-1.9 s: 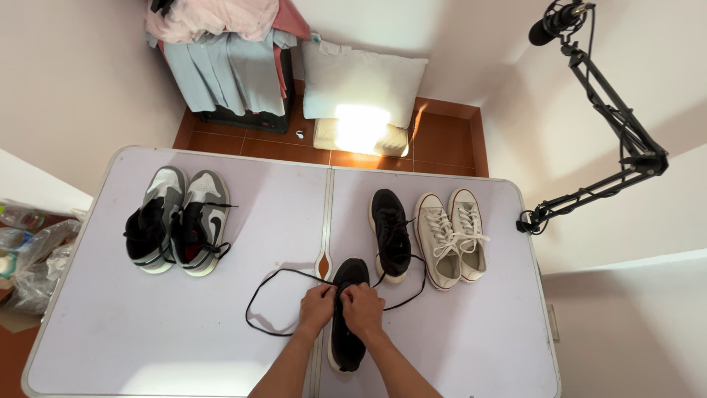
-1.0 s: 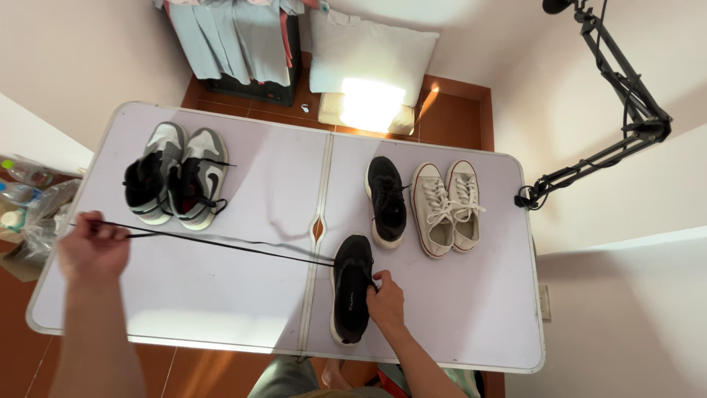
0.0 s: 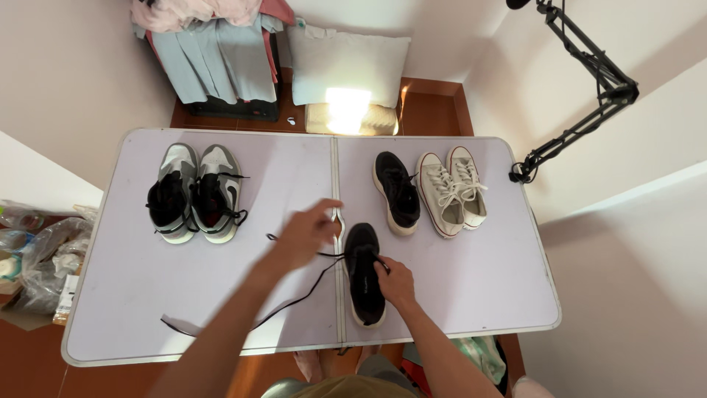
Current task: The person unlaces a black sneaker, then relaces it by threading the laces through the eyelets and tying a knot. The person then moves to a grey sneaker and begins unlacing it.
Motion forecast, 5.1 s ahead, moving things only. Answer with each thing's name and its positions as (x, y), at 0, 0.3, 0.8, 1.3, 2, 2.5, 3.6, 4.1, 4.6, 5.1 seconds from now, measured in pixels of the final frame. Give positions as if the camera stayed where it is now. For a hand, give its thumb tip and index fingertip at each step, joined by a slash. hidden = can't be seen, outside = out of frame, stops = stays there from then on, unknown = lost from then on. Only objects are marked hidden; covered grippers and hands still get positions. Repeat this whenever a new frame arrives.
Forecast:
black shoelace: (304, 294) (306, 290) (317, 284) (314, 285) (341, 268) hidden (328, 284) (346, 270) (293, 297) (291, 303)
left hand: (324, 227)/(335, 218) (367, 259)/(365, 260) (371, 259)/(371, 263) (372, 256)/(371, 259) (366, 280)/(352, 279) (367, 282)/(355, 283) (357, 264)/(359, 261) (336, 259)/(335, 258) (135, 328)/(143, 334) (190, 323)/(178, 332)
right hand: (378, 264)/(379, 257) (381, 268)/(379, 258) (383, 274)/(378, 262) (384, 264)/(378, 257) (522, 225)/(512, 225) unknown

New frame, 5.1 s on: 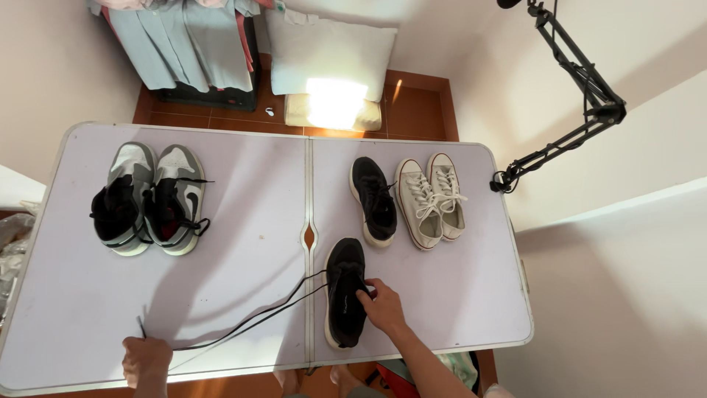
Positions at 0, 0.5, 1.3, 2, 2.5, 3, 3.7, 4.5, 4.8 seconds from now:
black shoelace: (265, 313) (256, 314) (296, 294) (300, 294) (295, 297) (364, 276) (313, 281) (317, 278) (320, 278)
left hand: (154, 334)/(141, 343) (318, 250)/(323, 243) (365, 276)/(360, 281) (367, 277)/(363, 281) (366, 277)/(364, 280) (330, 296)/(321, 292) (355, 305)/(349, 286) (346, 314)/(348, 303) (346, 312)/(347, 302)
right hand: (361, 291)/(368, 281) (375, 275)/(382, 264) (376, 287)/(371, 275) (376, 286)/(370, 276) (374, 281)/(369, 278) (546, 251)/(536, 251) (372, 287)/(370, 286) (360, 292)/(363, 286) (361, 295)/(359, 279)

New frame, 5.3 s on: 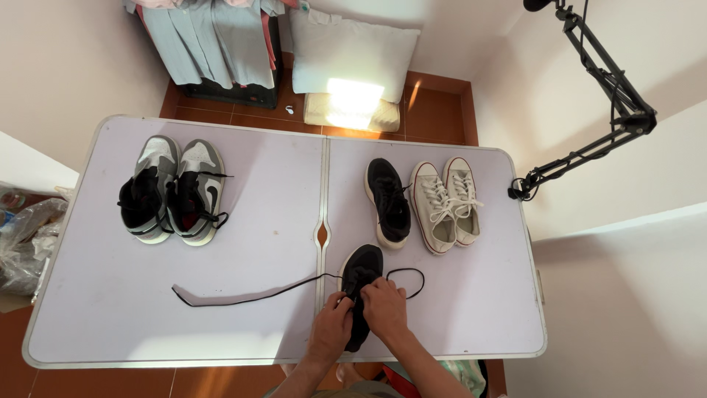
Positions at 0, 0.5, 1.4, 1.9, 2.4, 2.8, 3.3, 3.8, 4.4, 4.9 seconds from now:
black sneaker: (358, 297) (357, 296) (361, 301) (359, 304) (362, 301) (360, 300) (343, 265) (320, 269) (331, 267) (330, 264)
black shoelace: (323, 276) (322, 276) (323, 280) (300, 285) (308, 286) (306, 287) (279, 281) (259, 300) (277, 261) (269, 287)
left hand: (350, 311)/(350, 305) (349, 312)/(349, 307) (349, 315)/(349, 308) (359, 262)/(358, 263) (354, 296)/(351, 288) (346, 294)/(347, 289) (333, 258)/(333, 250) (299, 259)/(303, 262) (113, 255)/(112, 252) (184, 292)/(172, 299)
right hand: (363, 293)/(362, 289) (355, 298)/(359, 291) (357, 271)/(359, 273) (362, 261)/(353, 260) (368, 286)/(371, 285) (357, 287)/(360, 288) (341, 253)/(343, 257) (316, 271)/(320, 253) (338, 269)/(351, 268) (341, 263)/(349, 269)

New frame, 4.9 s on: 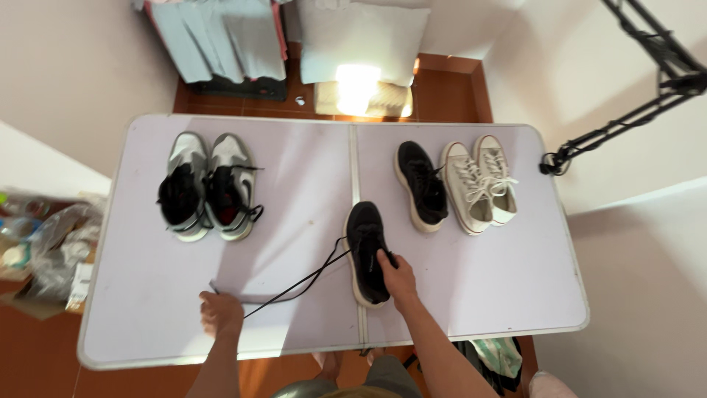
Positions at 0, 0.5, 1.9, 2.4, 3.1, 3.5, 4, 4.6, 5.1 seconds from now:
black shoelace: (304, 282) (305, 217) (298, 251) (304, 250) (300, 255) (300, 256) (306, 254) (310, 248) (405, 245)
left hand: (223, 294)/(211, 301) (223, 157)/(223, 150) (354, 255)/(354, 259) (365, 252)/(363, 254) (365, 258)/(364, 257) (364, 260)/(363, 259) (366, 257)/(364, 259) (354, 269)/(356, 246) (361, 269)/(341, 244)
right hand: (379, 251)/(384, 256) (381, 253)/(382, 239) (375, 267)/(380, 265) (374, 262)/(376, 261) (373, 261)/(378, 257) (374, 260)/(378, 253) (374, 260)/(377, 256) (381, 255)/(384, 252) (566, 229)/(564, 222)

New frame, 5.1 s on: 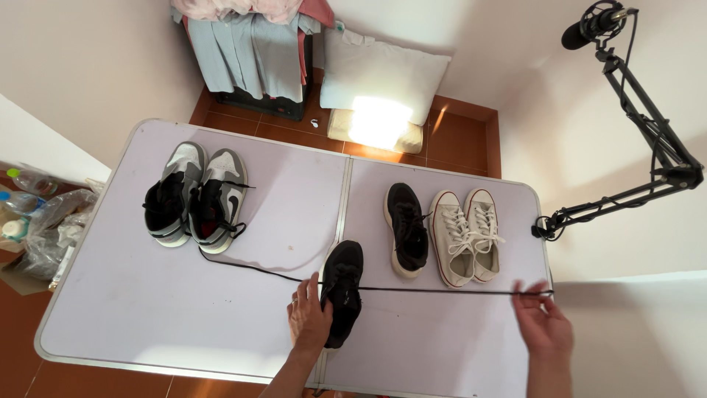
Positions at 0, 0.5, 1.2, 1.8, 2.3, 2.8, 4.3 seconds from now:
black shoelace: (370, 289) (369, 289) (361, 284) (280, 282) (280, 282) (274, 309) (279, 307)
left hand: (328, 302)/(313, 272) (319, 289)/(310, 299) (297, 275)/(299, 284) (325, 297)/(335, 270) (316, 297)/(335, 277) (325, 290)/(322, 274) (329, 288)/(328, 281)
right hand: (546, 301)/(545, 293) (520, 266)/(514, 263) (544, 303)/(549, 299) (346, 306)/(362, 281) (359, 306)/(358, 276) (351, 303)/(361, 279) (373, 283)/(366, 286)

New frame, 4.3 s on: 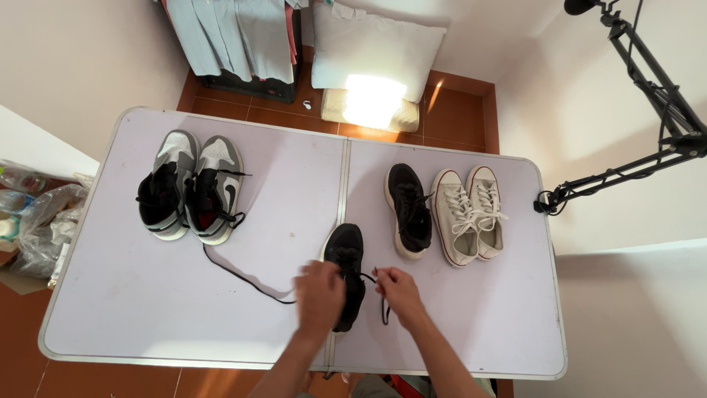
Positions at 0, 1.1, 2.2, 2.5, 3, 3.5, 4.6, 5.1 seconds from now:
black shoelace: (289, 302) (293, 305) (294, 303) (297, 304) (320, 280) (379, 281) (289, 296) (291, 292)
left hand: (336, 278)/(335, 271) (349, 278)/(351, 275) (353, 274)/(353, 278) (354, 277)/(354, 282) (344, 304)/(317, 276) (338, 307)/(325, 286) (329, 290)/(333, 280) (336, 280)/(337, 277)
right hand: (379, 269)/(372, 273) (351, 290)/(357, 278) (363, 287)/(359, 278) (362, 286)/(358, 276) (414, 253)/(406, 258) (551, 222)/(548, 223) (344, 282)/(347, 272) (347, 277)/(355, 275)

